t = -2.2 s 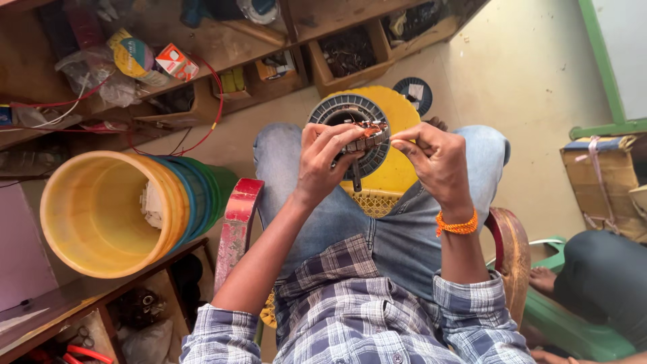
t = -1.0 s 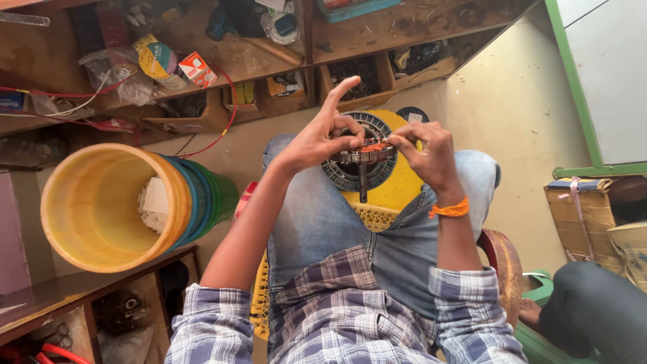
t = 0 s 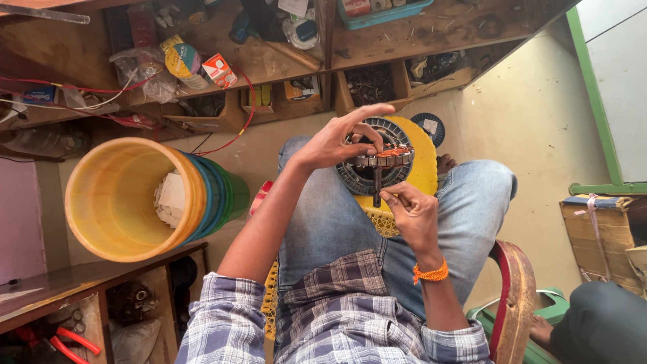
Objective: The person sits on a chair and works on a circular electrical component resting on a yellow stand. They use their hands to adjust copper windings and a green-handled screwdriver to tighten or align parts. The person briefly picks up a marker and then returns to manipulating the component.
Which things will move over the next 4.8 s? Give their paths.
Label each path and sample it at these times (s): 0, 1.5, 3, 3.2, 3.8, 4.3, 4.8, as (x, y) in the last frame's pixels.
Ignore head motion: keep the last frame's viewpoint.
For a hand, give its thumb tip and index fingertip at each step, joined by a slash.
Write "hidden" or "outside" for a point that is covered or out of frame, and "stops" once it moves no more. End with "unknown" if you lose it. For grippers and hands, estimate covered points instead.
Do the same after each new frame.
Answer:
left hand: (375, 156)/(391, 105) (387, 139)/(358, 82) (377, 170)/(376, 147) (379, 169)/(376, 147) (381, 141)/(356, 88) (360, 154)/(362, 90) (369, 164)/(375, 127)
right hand: (384, 195)/(384, 195) (386, 127)/(392, 125) (412, 163)/(414, 162) (396, 144)/(399, 143) (375, 132)/(391, 131) (367, 174)/(372, 176) (383, 190)/(378, 186)

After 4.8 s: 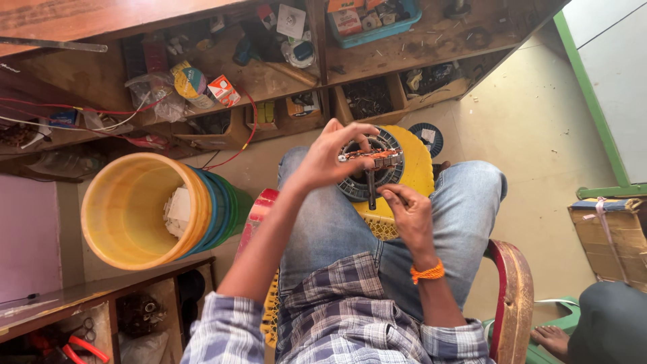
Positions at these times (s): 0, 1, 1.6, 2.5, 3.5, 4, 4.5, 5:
left hand: (369, 166)/(373, 132) (380, 149)/(354, 110) (368, 155)/(366, 100) (360, 159)/(366, 107) (368, 187)/(375, 152) (377, 176)/(374, 154) (373, 151)/(340, 103) (361, 157)/(357, 98)
right hand: (384, 192)/(380, 189) (377, 133)/(384, 130) (389, 163)/(392, 153) (367, 192)/(369, 193) (387, 195)/(386, 191) (395, 154)/(396, 151) (375, 137)/(386, 134) (371, 163)/(376, 161)

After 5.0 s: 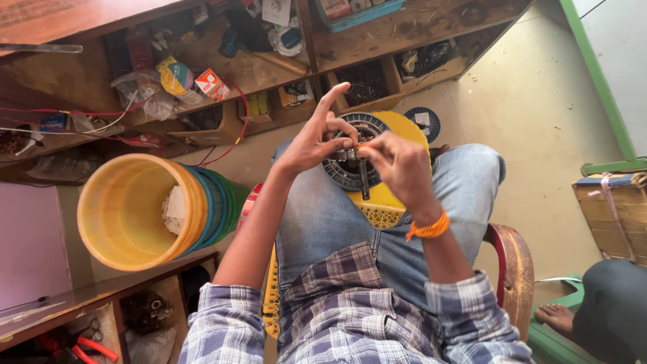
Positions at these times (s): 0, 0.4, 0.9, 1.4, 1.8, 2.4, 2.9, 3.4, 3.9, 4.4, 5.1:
copper-wound motor stator with shaft: (354, 153) (363, 150) (369, 151) (368, 151) (362, 153) (366, 149) (370, 151) (364, 150) (362, 153) (362, 152) (371, 152)
left hand: (353, 144)/(345, 83) (360, 166)/(365, 124) (374, 162)/(367, 140) (370, 149)/(352, 115) (368, 138)/(351, 79) (360, 155)/(365, 113) (375, 163)/(370, 140) (375, 146)/(347, 102) (358, 141)/(347, 82) (354, 147)/(362, 108) (374, 163)/(369, 140)
right hand: (363, 150)/(368, 148) (375, 178)/(381, 182) (386, 138)/(389, 136) (369, 127)/(379, 124) (366, 127)/(380, 125) (370, 178)/(374, 186) (402, 152)/(408, 152) (370, 126)/(374, 122) (369, 128)/(375, 127) (358, 181)/(364, 185) (389, 142)/(390, 138)

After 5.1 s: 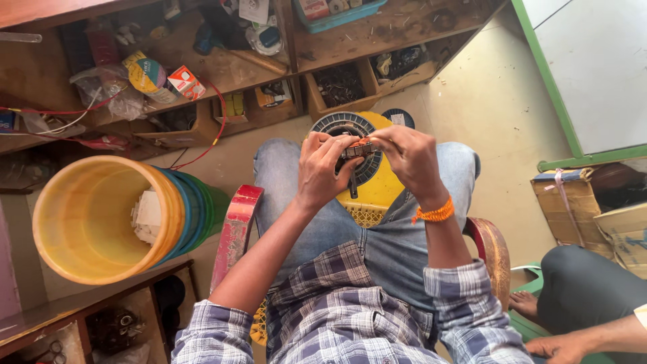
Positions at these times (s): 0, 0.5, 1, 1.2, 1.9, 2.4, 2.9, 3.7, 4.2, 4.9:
copper-wound motor stator with shaft: (357, 150) (351, 146) (342, 151) (347, 148) (356, 148) (354, 147) (346, 149) (347, 144) (353, 150) (352, 148)
left hand: (359, 160)/(355, 137) (350, 138)/(319, 94) (336, 140)/(332, 85) (336, 139)/(335, 85) (360, 160)/(356, 139) (361, 154)/(351, 126) (347, 135)/(334, 78) (350, 158)/(351, 121) (358, 161)/(351, 138) (353, 139)/(342, 120)
right hand: (375, 139)/(375, 136) (350, 126)/(359, 124) (356, 152)/(359, 150) (346, 166)/(350, 166) (404, 147)/(404, 146) (358, 114)/(362, 114) (351, 125)/(358, 121) (359, 171)/(363, 176) (379, 149)/(380, 146) (349, 123)/(357, 118)

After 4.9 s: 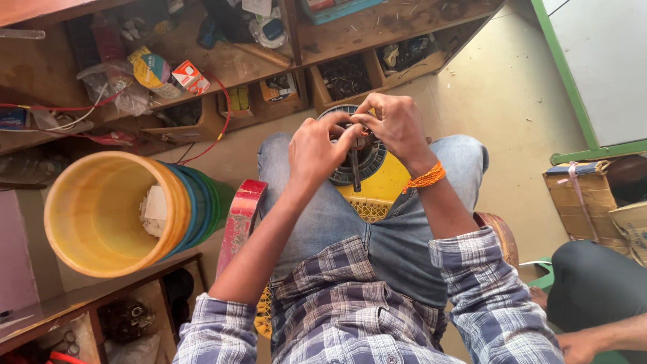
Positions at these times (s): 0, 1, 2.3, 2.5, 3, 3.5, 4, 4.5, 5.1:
left hand: (358, 133)/(347, 113) (345, 146)/(354, 109) (370, 123)/(347, 70) (354, 133)/(348, 73) (345, 137)/(349, 82) (350, 154)/(352, 118) (362, 156)/(358, 131) (364, 143)/(347, 114) (343, 139)/(344, 82)
right hand: (354, 117)/(362, 112) (355, 174)/(359, 178) (363, 107)/(376, 105) (370, 121)/(383, 122) (346, 164)/(349, 162) (367, 169)/(368, 169) (378, 136)/(379, 133) (364, 117)/(367, 114) (354, 154)/(360, 153)

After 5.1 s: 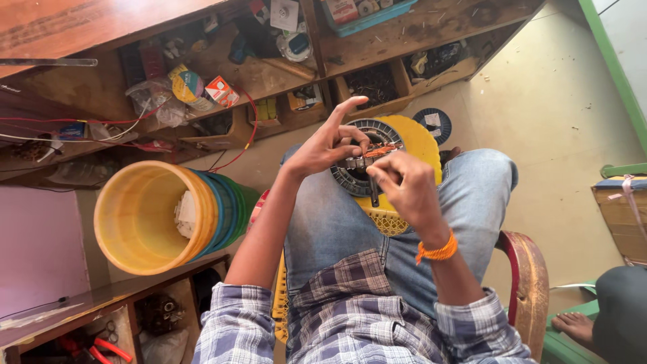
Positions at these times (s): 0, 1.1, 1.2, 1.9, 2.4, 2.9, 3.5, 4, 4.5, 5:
left hand: (362, 153)/(364, 97) (388, 166)/(380, 139) (389, 166)/(381, 139) (389, 165)/(380, 136) (384, 136)/(355, 83) (366, 155)/(373, 94) (362, 154)/(368, 98) (386, 170)/(384, 139) (387, 166)/(379, 145) (378, 141)/(353, 98)
right hand: (372, 169)/(379, 168) (394, 138)/(399, 137) (391, 135)/(393, 136) (388, 125)/(391, 123) (377, 122)/(383, 118) (372, 176)/(377, 176) (369, 192)/(370, 194) (419, 169)/(424, 167) (393, 130)/(397, 127) (377, 134)/(383, 129)

